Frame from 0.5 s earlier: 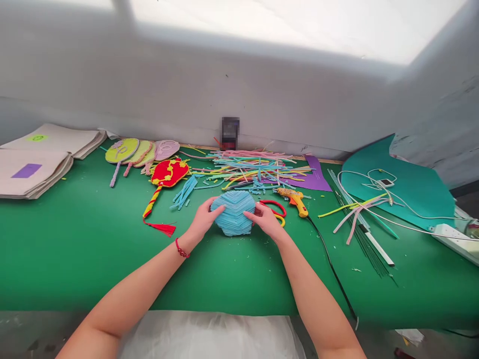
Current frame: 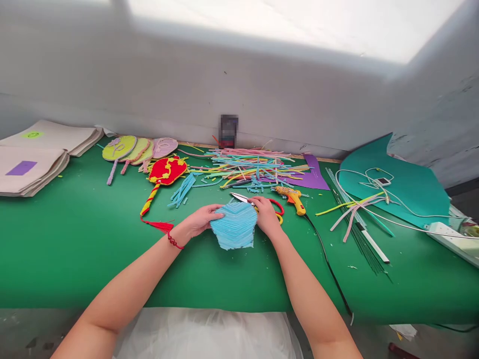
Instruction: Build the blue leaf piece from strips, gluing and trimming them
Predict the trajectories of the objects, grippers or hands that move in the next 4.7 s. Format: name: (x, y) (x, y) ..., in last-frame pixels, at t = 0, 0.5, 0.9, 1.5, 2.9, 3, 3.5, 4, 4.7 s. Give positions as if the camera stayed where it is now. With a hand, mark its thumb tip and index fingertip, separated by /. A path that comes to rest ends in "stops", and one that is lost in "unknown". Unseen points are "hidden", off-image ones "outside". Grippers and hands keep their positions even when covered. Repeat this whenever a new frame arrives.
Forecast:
blue pipe-cleaner leaf piece: (234, 225) (231, 235) (230, 217) (219, 198) (233, 235) stops
scissors with red and yellow handles: (263, 207) (263, 207) (275, 211) stops
short blue pipe-cleaner strip: hidden hidden hidden hidden hidden hidden (240, 186) (234, 198) (239, 206)
left hand: (227, 216)/(229, 210) (222, 214)/(226, 211) (217, 201)/(218, 196) (206, 193)/(206, 187) (242, 245)/(245, 224) (243, 245)/(245, 222) (243, 244)/(241, 221) (242, 237)/(238, 214) (242, 237)/(239, 215)
right hand: (252, 208)/(247, 201) (256, 207)/(250, 201) (264, 206)/(260, 199) (244, 205)/(242, 199) (251, 199)/(249, 196) (251, 193)/(250, 191) (246, 187)/(244, 186) (243, 200)/(238, 198) (246, 209)/(243, 208)

